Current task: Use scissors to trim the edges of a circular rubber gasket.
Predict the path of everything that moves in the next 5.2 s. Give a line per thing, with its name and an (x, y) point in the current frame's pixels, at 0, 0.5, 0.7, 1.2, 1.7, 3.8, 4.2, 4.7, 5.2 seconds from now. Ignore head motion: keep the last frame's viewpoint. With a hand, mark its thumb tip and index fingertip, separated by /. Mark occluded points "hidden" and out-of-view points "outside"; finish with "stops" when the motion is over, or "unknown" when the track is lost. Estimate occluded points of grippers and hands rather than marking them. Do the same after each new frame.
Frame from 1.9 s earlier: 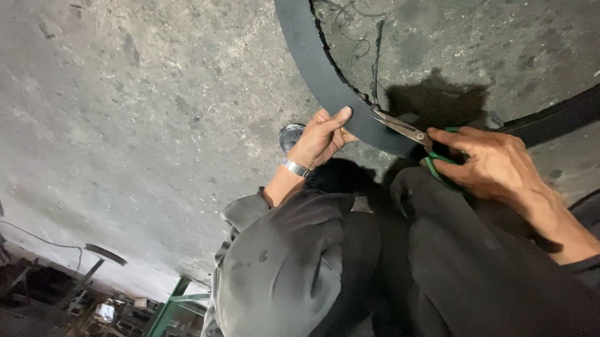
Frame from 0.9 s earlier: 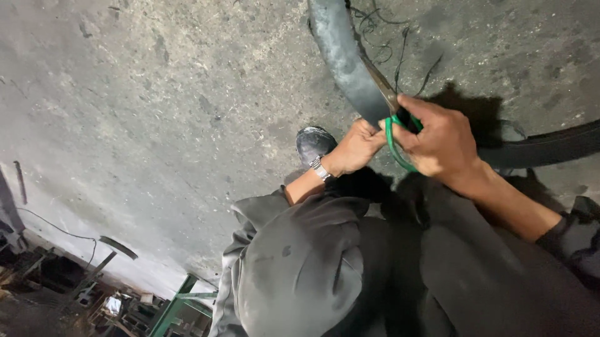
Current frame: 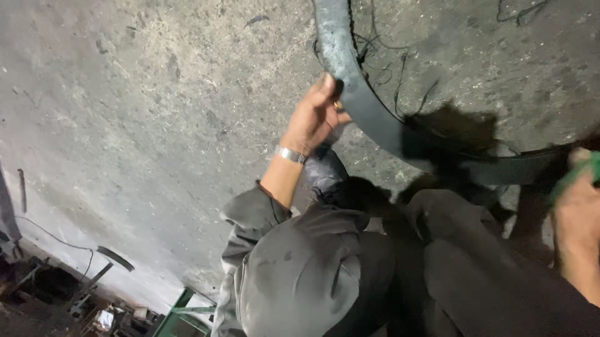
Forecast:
black rubber ring gasket: (403, 140) (402, 153) (414, 166) (406, 158) (401, 156) (425, 162) (445, 167) (370, 111) (356, 110)
green-handled scissors: (579, 171) (530, 169) (511, 169) (461, 167) (438, 164) outside outside (396, 45) (378, 51)
left hand: (325, 74)/(341, 66) (332, 69)/(344, 64) (354, 119)/(367, 116) (367, 131)/(365, 153) (370, 132)/(362, 153) (355, 59)/(369, 56) (323, 94)/(327, 84) (242, 217)/(247, 212) (350, 146)/(352, 134)

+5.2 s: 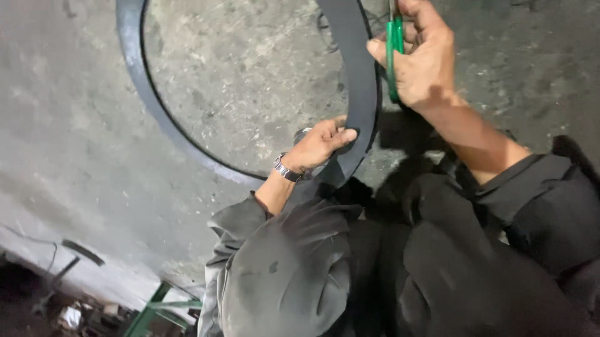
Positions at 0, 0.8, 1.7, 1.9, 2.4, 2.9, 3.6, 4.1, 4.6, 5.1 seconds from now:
black rubber ring gasket: (362, 94) (366, 58) (369, 57) (371, 60) (365, 61) (365, 64) (365, 55) (366, 57) (372, 54) (362, 64)
green-handled scissors: (394, 28) (401, 99) (396, 88) (396, 73) (396, 62) (424, 56) (394, 83) (393, 79) (399, 51) (410, 110)
left hand: (351, 131)/(351, 120) (351, 9)/(358, 8) (357, 12)/(356, 13) (359, 17)/(361, 13) (357, 36)/(359, 33) (355, 31)/(341, 27) (352, 9)/(359, 8) (354, 9)/(358, 6) (365, 42)/(361, 39) (359, 92)/(354, 75)
right hand: (376, 45)/(394, 6) (394, 119)/(409, 92) (387, 110)/(402, 84) (387, 96)/(400, 71) (390, 83)/(406, 56) (405, 84)/(419, 62) (386, 107)/(406, 78) (385, 104)/(404, 76) (390, 70)/(410, 43) (403, 131)/(418, 104)

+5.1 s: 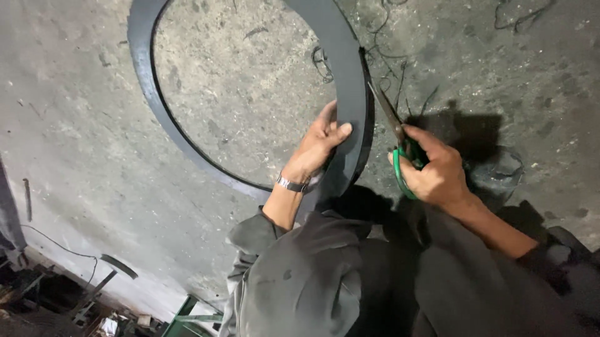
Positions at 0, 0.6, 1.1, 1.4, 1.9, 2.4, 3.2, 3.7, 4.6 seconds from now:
black rubber ring gasket: (352, 94) (359, 94) (358, 96) (357, 97) (333, 98) (328, 93) (335, 101) stops
green-handled scissors: (400, 134) (392, 132) (386, 105) (379, 91) (367, 111) (361, 118) (360, 109) (369, 128) (347, 76)
left hand: (350, 120)/(347, 103) (343, 64)/(353, 56) (346, 75)/(352, 64) (347, 79)/(352, 66) (336, 113)/(340, 100) (303, 57)/(323, 58) (313, 70)/(330, 67) (314, 68)/(329, 62) (315, 76)/(328, 69)
right hand: (394, 155)/(408, 128) (388, 154)/(399, 127) (382, 123)/(391, 97) (378, 112)/(388, 86) (365, 129)/(375, 104) (356, 137)/(368, 112) (359, 127)/(371, 102) (368, 150)/(377, 122) (347, 91)/(351, 68)

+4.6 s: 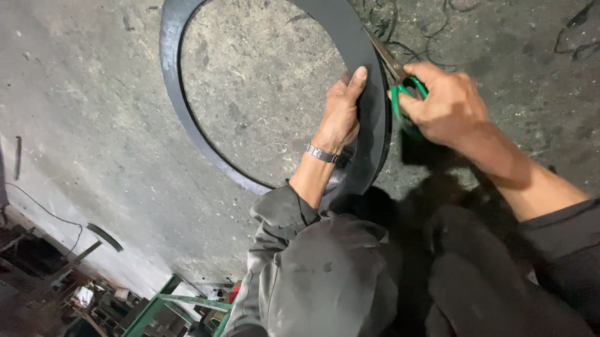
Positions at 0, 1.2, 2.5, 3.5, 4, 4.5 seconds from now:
black rubber ring gasket: (373, 96) (457, 105) (391, 116) (397, 108) stops
green-handled scissors: (398, 75) (496, 59) (416, 130) (429, 154) (425, 148) (427, 147)
left hand: (360, 70)/(373, 65) (364, 186)/(370, 176) (326, 180)/(317, 162) (385, 59)/(394, 57) (388, 60)/(391, 56) (389, 54)/(392, 51)
right hand: (396, 91)/(403, 67) (465, 85)/(485, 59) (394, 154)/(403, 133) (425, 179)/(429, 167) (417, 174)/(419, 159) (415, 169)/(432, 141)

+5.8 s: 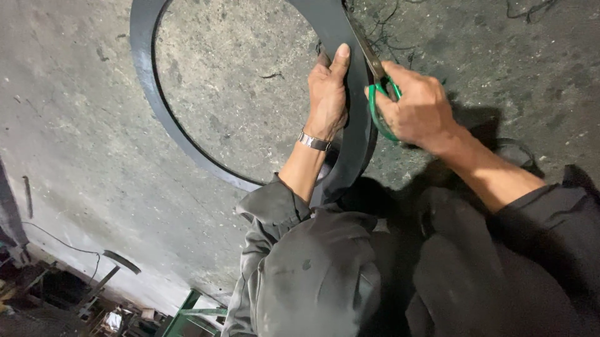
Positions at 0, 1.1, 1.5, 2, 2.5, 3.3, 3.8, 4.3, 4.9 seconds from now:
black rubber ring gasket: (356, 94) (341, 94) (341, 92) (340, 93) (339, 93) (336, 93) (341, 93) (347, 79) (322, 99)
green-handled scissors: (377, 72) (379, 124) (370, 109) (364, 95) (368, 106) (355, 76) (326, 21) (342, 12) (333, 50)
left hand: (342, 49)/(350, 41) (316, 54)/(330, 49) (318, 57)/(331, 51) (319, 58)/(331, 54) (318, 59)/(331, 54) (318, 62)/(329, 56) (328, 73)/(338, 69) (344, 120)/(347, 107) (301, 201)/(302, 197)
right hand: (369, 92)/(384, 63) (376, 148)/(381, 125) (366, 130)/(379, 100) (357, 115)/(367, 88) (367, 126)/(374, 98) (355, 100)/(365, 64) (335, 38)/(338, 16) (338, 35)/(346, 3) (321, 93)/(342, 47)

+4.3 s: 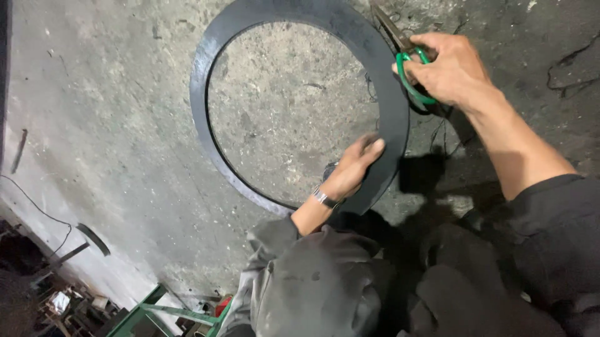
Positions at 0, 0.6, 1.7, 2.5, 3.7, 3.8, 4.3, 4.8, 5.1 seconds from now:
black rubber ring gasket: (393, 108) (364, 121) (398, 120) (393, 110) (398, 99) (400, 98) (454, 100) (465, 102) (428, 118)
green-handled scissors: (406, 49) (389, 79) (423, 159) (421, 116) (387, 33) (388, 34) (480, 77) (493, 94) (454, 107)
left hand: (382, 143)/(383, 133) (317, 211)/(317, 208) (389, 85)/(387, 80) (374, 72)/(383, 75) (384, 84)/(390, 76) (386, 86)/(394, 76) (290, 179)/(272, 174) (295, 221)/(301, 229) (252, 210)/(261, 216)
right hand: (398, 68)/(410, 42) (368, 114)/(396, 79) (410, 172)/(435, 152) (414, 137)/(420, 119) (385, 52)/(397, 25) (381, 54)/(392, 24) (461, 105)/(486, 69) (472, 109)/(501, 84) (437, 124)/(458, 100)

